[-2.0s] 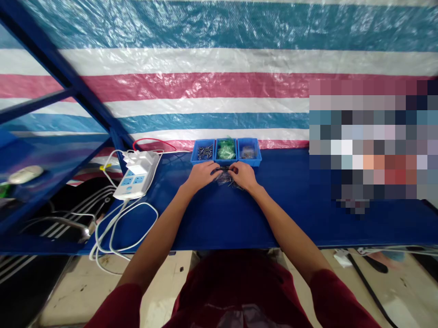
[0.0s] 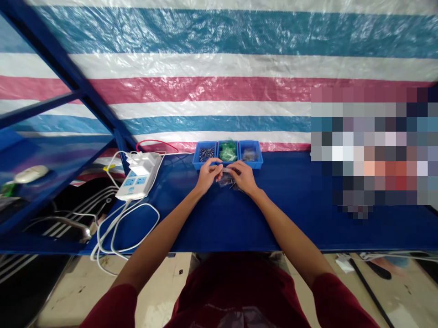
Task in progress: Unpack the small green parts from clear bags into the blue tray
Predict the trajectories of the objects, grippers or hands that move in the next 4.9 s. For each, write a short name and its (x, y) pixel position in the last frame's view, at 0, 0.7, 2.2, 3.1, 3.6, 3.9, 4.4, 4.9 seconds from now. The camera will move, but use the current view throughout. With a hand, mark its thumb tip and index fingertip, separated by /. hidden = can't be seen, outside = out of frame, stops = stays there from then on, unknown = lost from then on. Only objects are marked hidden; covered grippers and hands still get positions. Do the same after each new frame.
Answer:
small clear plastic bag: (227, 170) (242, 155) hidden hidden hidden hidden hidden hidden
left hand: (224, 166)/(222, 163) (214, 164)/(214, 170) (221, 168)/(223, 168) (223, 166)/(222, 166) stops
right hand: (228, 169)/(225, 169) (236, 158)/(235, 161) (229, 167)/(227, 169) (227, 167)/(227, 174) (232, 162)/(230, 170) (229, 166)/(227, 168) (225, 169)/(224, 170) (228, 166)/(226, 169)

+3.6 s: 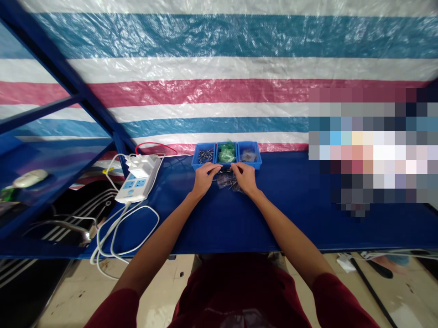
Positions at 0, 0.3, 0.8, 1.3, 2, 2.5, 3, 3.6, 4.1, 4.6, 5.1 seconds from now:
left hand: (221, 167)/(223, 167) (219, 166)/(221, 165) (221, 167)/(221, 166) (221, 167)/(220, 166) (220, 166)/(221, 166) (222, 169)/(221, 166) (207, 149)/(207, 147) (218, 176)/(218, 178) (222, 170)/(223, 170) (224, 168)/(221, 167) (222, 166)/(222, 164)
right hand: (231, 163)/(229, 171) (228, 167)/(226, 169) (225, 170)/(223, 171) (227, 167)/(225, 170) (233, 163)/(230, 168) (225, 170)/(223, 172) (229, 166)/(226, 169) (230, 166)/(227, 168) (228, 168)/(226, 172) (227, 167)/(228, 174) (233, 163)/(232, 172)

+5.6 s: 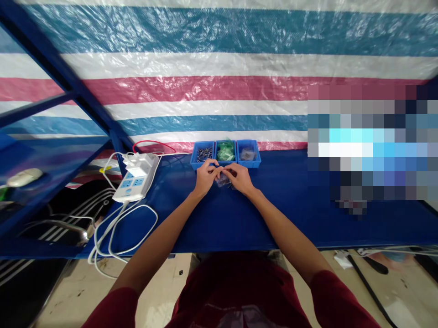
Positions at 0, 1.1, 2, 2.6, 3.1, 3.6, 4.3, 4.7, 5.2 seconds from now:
left hand: (224, 167)/(219, 166) (209, 159)/(212, 157) (214, 172)/(213, 171) (218, 167)/(221, 170) (222, 166)/(220, 165) (217, 164)/(214, 167) (225, 169)/(224, 169) (223, 168)/(223, 169) (195, 154)/(196, 155)
right hand: (223, 170)/(222, 173) (230, 163)/(231, 174) (227, 164)/(229, 176) (226, 167)/(224, 170) stops

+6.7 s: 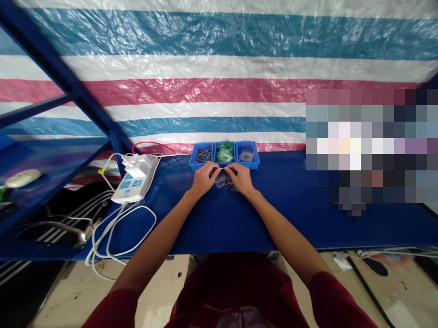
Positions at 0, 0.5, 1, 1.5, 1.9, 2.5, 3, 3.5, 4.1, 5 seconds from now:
small clear plastic bag: hidden hidden hidden hidden hidden (220, 179) (222, 176) (221, 169) (222, 168) (245, 161)
left hand: (220, 169)/(219, 170) (218, 166)/(218, 167) (216, 166)/(216, 167) (220, 167)/(221, 165) (224, 174)/(223, 173) (209, 160)/(209, 162) (224, 180)/(221, 177) (217, 167)/(218, 169) (219, 165)/(219, 166) (217, 174)/(217, 174)
right hand: (225, 167)/(224, 171) (224, 168)/(225, 175) (227, 165)/(227, 175) (227, 165)/(227, 174) (225, 167)/(225, 175) (229, 166)/(225, 170) (229, 168)/(226, 172) (225, 168)/(223, 165) (228, 169)/(223, 167) (242, 161)/(237, 158)

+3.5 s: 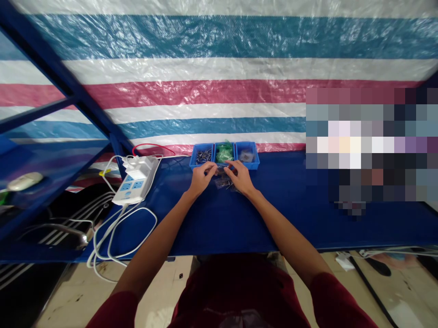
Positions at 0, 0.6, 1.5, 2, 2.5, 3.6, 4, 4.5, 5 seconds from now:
small clear plastic bag: (221, 169) (222, 169) (245, 161) hidden hidden hidden hidden hidden hidden
right hand: (225, 169)/(223, 166) (228, 169)/(223, 168) (241, 162)/(237, 158) (225, 170)/(222, 173) (224, 169)/(223, 175) (227, 167)/(225, 170) (224, 169)/(222, 171) (225, 168)/(221, 172) (229, 165)/(226, 168)

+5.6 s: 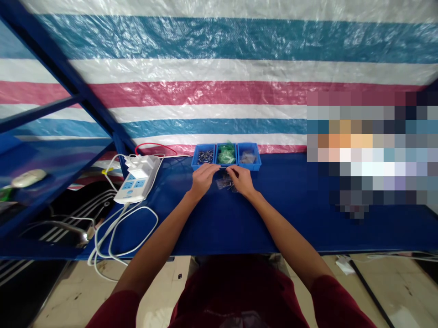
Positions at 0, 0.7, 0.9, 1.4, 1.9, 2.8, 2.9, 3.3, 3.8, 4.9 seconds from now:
small clear plastic bag: hidden hidden hidden (226, 174) (224, 170) (224, 170) (224, 170) (224, 172) (223, 172) (245, 160)
left hand: (216, 168)/(220, 167) (227, 181)/(228, 180) (225, 178)/(226, 179) (223, 173)/(223, 174) (221, 169)/(220, 164) (223, 169)/(221, 168) (222, 169)/(221, 169) (222, 170)/(220, 171) (220, 164)/(220, 174) (225, 188)/(224, 180)
right hand: (227, 169)/(225, 172) (236, 170)/(233, 172) (235, 168)/(232, 171) (232, 167)/(230, 170) (226, 170)/(226, 175) (227, 169)/(225, 172) (227, 169)/(225, 171) (228, 170)/(225, 170) (227, 171)/(224, 172) (234, 162)/(233, 161)

